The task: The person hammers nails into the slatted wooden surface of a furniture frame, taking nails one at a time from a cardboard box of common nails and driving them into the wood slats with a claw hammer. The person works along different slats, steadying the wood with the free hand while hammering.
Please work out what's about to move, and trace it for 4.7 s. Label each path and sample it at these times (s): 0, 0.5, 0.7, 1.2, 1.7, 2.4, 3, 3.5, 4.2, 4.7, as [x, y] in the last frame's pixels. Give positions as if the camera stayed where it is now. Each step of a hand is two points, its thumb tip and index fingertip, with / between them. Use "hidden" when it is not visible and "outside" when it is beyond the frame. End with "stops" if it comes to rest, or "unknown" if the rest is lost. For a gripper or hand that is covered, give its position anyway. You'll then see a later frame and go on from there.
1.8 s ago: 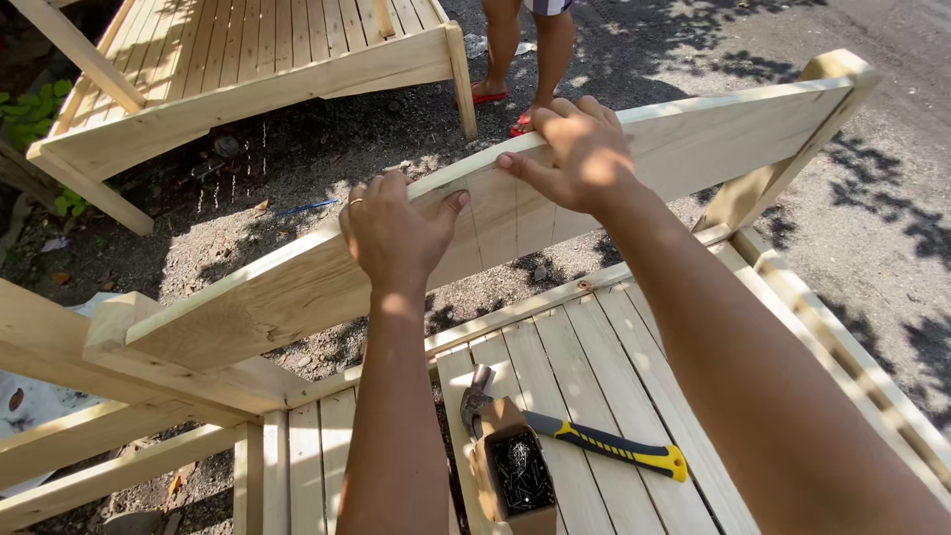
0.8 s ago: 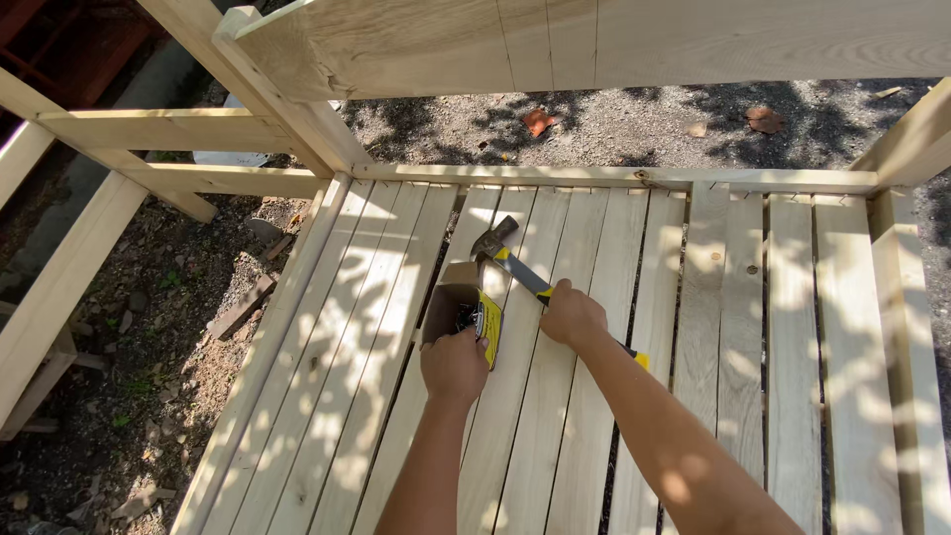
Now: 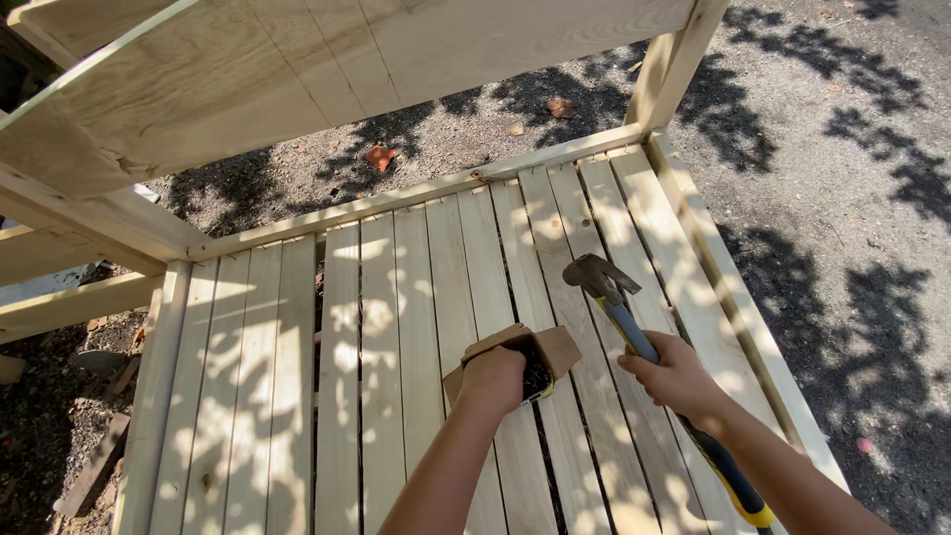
claw hammer with yellow and black handle: [648, 357] [567, 367] [535, 391] [565, 389] [614, 386] [763, 443] [752, 437] [769, 453] [760, 454] [764, 447]
yellow cardboard box of nails: [513, 367] [502, 378] [478, 393] [455, 401] [450, 415] stops
small steel nail: hidden hidden hidden hidden [522, 362] [694, 423] [641, 324] [676, 329] [681, 331] [685, 331]
left hand: [507, 384]/[511, 380] [495, 387]/[498, 386] [469, 399]/[473, 399] [443, 414]/[445, 411] [517, 364]/[517, 364] [692, 430]/[674, 435] [638, 320]/[638, 316] [677, 326]/[677, 327] [683, 328]/[681, 329] [683, 329]/[676, 313]
right hand: [622, 361]/[630, 367] [547, 362]/[543, 357] [511, 392]/[513, 372] [534, 376]/[536, 383] [568, 373]/[576, 373] [702, 411]/[718, 410] [723, 404]/[746, 405] [741, 432]/[760, 431] [735, 435]/[755, 435] [737, 434]/[758, 422]

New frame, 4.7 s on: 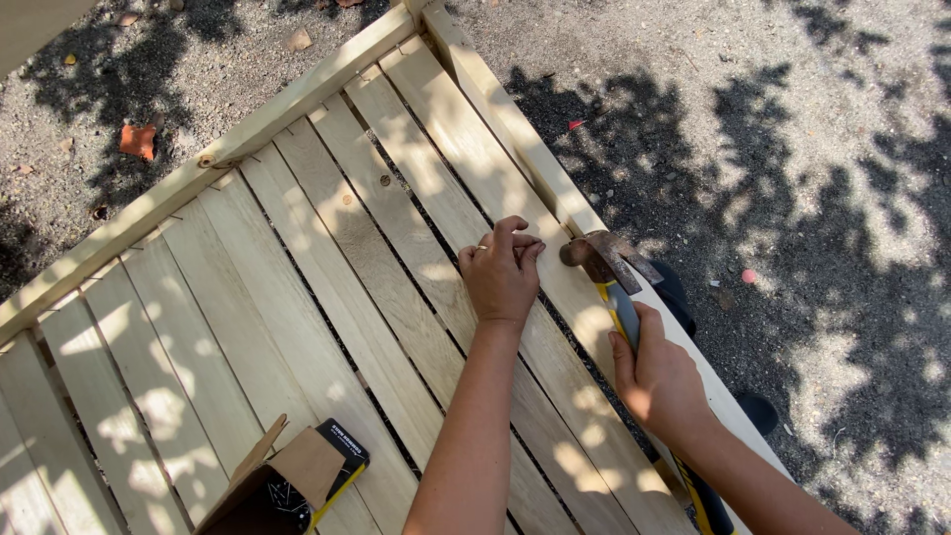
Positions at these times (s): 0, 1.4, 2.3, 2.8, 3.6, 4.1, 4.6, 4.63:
claw hammer with yellow and black handle: [640, 345] [648, 338] [644, 321] [632, 296] [623, 264] [639, 276] [655, 295] [655, 295]
left hand: [536, 240]/[522, 226] [540, 241]/[521, 228] [541, 288]/[502, 231] [542, 283]/[504, 229] [546, 269]/[501, 207] [542, 274]/[535, 225] [550, 252]/[540, 233] [550, 252]/[540, 234]
right hand: [613, 340]/[632, 315] [608, 313]/[632, 319] [610, 307]/[634, 302] [596, 290]/[619, 277] [586, 260]/[609, 254] [597, 255]/[622, 258] [618, 273]/[644, 279] [617, 273]/[643, 279]

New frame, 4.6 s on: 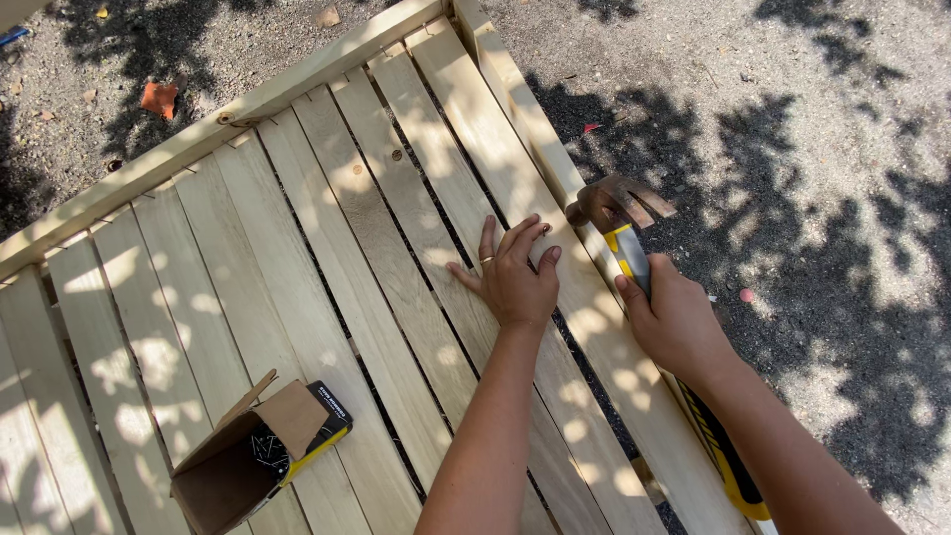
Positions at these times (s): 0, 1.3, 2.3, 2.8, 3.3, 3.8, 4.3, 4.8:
claw hammer with yellow and black handle: [652, 303] [644, 293] [424, 334] [416, 354] [441, 338] [451, 327] [488, 304] [529, 298]
small steel nail: hidden hidden hidden hidden hidden [300, 374] [448, 336] [487, 331]
left hand: [554, 251]/[547, 233] [563, 253]/[505, 199] [333, 393]/[326, 388] [330, 389]/[327, 379] [319, 391]/[320, 379] [294, 384]/[305, 382] [446, 344]/[450, 360] [487, 333]/[487, 347]
right hand: [618, 277]/[643, 287] [610, 271]/[634, 276] [384, 334]/[411, 328] [379, 357]/[408, 353] [401, 336]/[429, 339] [404, 327]/[429, 331] [445, 308]/[459, 293] [484, 308]/[498, 285]

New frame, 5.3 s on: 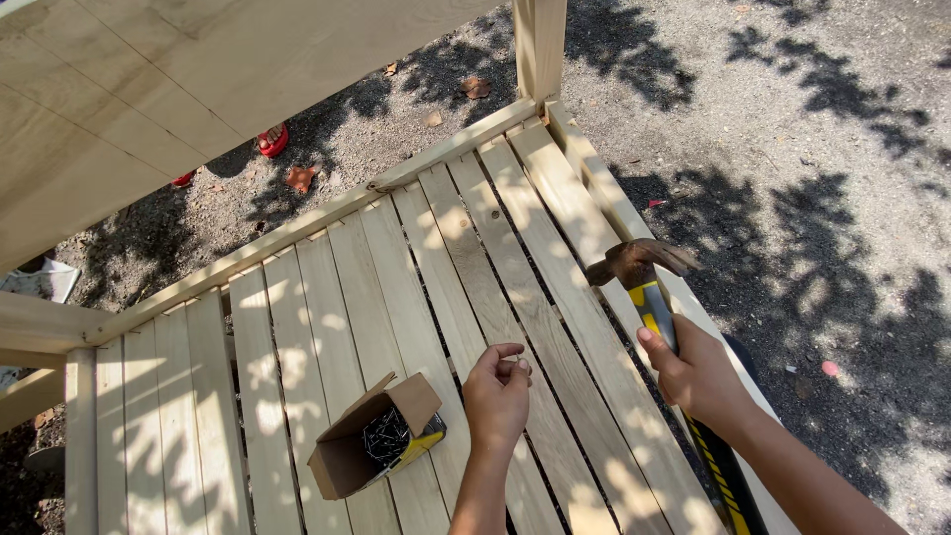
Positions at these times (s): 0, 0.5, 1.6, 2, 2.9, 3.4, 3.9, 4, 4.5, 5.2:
claw hammer with yellow and black handle: [672, 354] [691, 385] [694, 393] [693, 388] [661, 377] [662, 357] [651, 361] [651, 352] [571, 345] [541, 381]
small steel nail: [522, 361] [562, 297] [576, 294] [576, 294] [567, 292] [557, 293] stops
left hand: [523, 361]/[521, 348] [563, 304]/[556, 307] [577, 308]/[572, 307] [580, 312]/[574, 286] [576, 315]/[565, 295] [550, 323]/[533, 295] [547, 320]/[537, 297] [548, 312]/[537, 291] [397, 387]/[412, 378] [412, 414]/[413, 412]
right hand: [638, 331]/[657, 356] [662, 367]/[679, 372] [664, 381]/[687, 385] [663, 379]/[680, 381] [627, 367]/[652, 359] [622, 346]/[641, 336] [623, 352]/[641, 342] [620, 343]/[639, 341] [538, 336]/[556, 343] [501, 378]/[520, 378]

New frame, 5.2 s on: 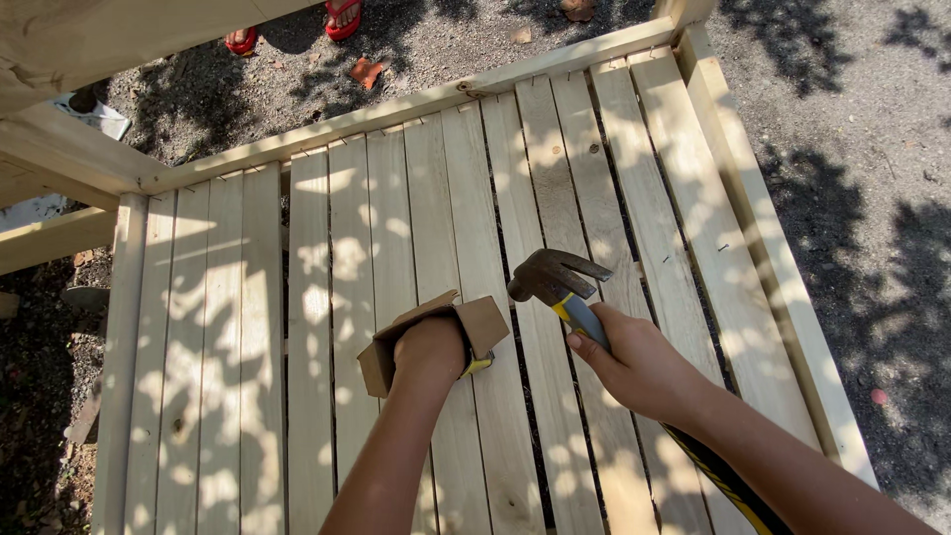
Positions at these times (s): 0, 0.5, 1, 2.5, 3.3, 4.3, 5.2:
claw hammer with yellow and black handle: [612, 349] [645, 355] [687, 373] [717, 389] [730, 391] [743, 345] [714, 342]
small steel nail: hidden hidden [574, 312] [603, 287] [614, 287] [609, 277] [598, 257]
left hand: [451, 346]/[450, 344] [458, 352]/[453, 356] [574, 315]/[571, 321] [601, 287]/[596, 287] [614, 291]/[607, 291] [601, 300]/[604, 281] [579, 287]/[593, 252]
right hand: [571, 335]/[587, 340] [601, 334]/[624, 350] [646, 359]/[658, 377] [683, 360]/[706, 367] [690, 371]/[716, 363] [716, 342]/[716, 336] [682, 320]/[692, 328]

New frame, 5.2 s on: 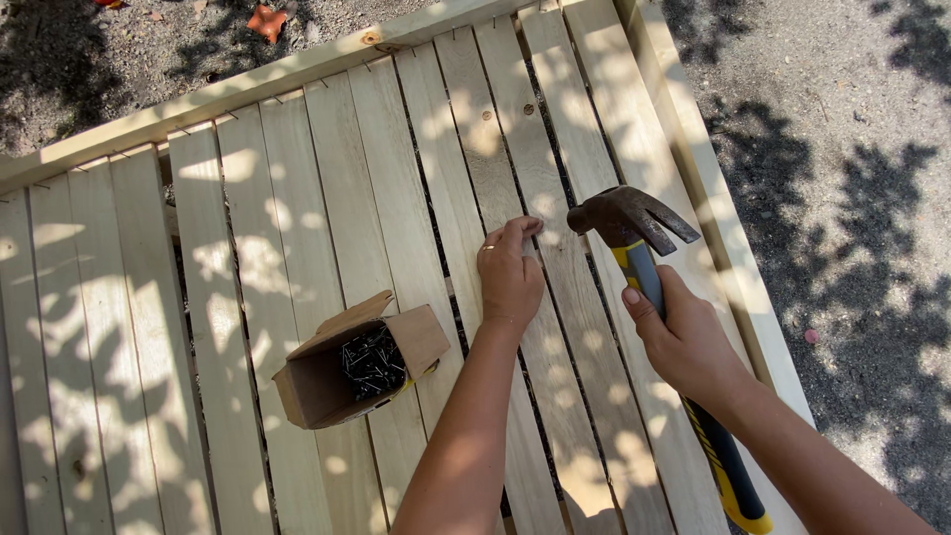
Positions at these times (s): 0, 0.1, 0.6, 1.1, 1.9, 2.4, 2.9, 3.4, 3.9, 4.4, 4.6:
claw hammer with yellow and black handle: [660, 312] [648, 312] [560, 329] [558, 344] [574, 333] [653, 323] [633, 340] [639, 348] [651, 369] [659, 378] [657, 375]
yellow cardboard box of nails: [361, 363] [361, 363] [361, 363] [361, 363] [361, 297] [394, 150] [389, 157] stops
small steel nail: hidden hidden hidden hidden [359, 207] [383, 109] [482, 279] [506, 258] [520, 268] [525, 279] [524, 279]
left hand: [522, 260]/[535, 222] [526, 269]/[539, 239] [365, 357]/[377, 353] [396, 333]/[394, 327] [350, 218]/[346, 224] [385, 126]/[379, 128] [475, 265]/[467, 275] [508, 265]/[504, 248] [516, 269]/[516, 269] [521, 280]/[520, 278] [519, 277]/[517, 278]
right hand: [627, 292]/[638, 297] [614, 292]/[625, 296] [520, 315]/[534, 312] [520, 338]/[538, 340] [537, 326]/[554, 335] [619, 305]/[628, 321] [600, 325]/[610, 321] [607, 341]/[618, 341] [624, 362]/[634, 365] [633, 377]/[643, 382] [633, 375]/[642, 381]

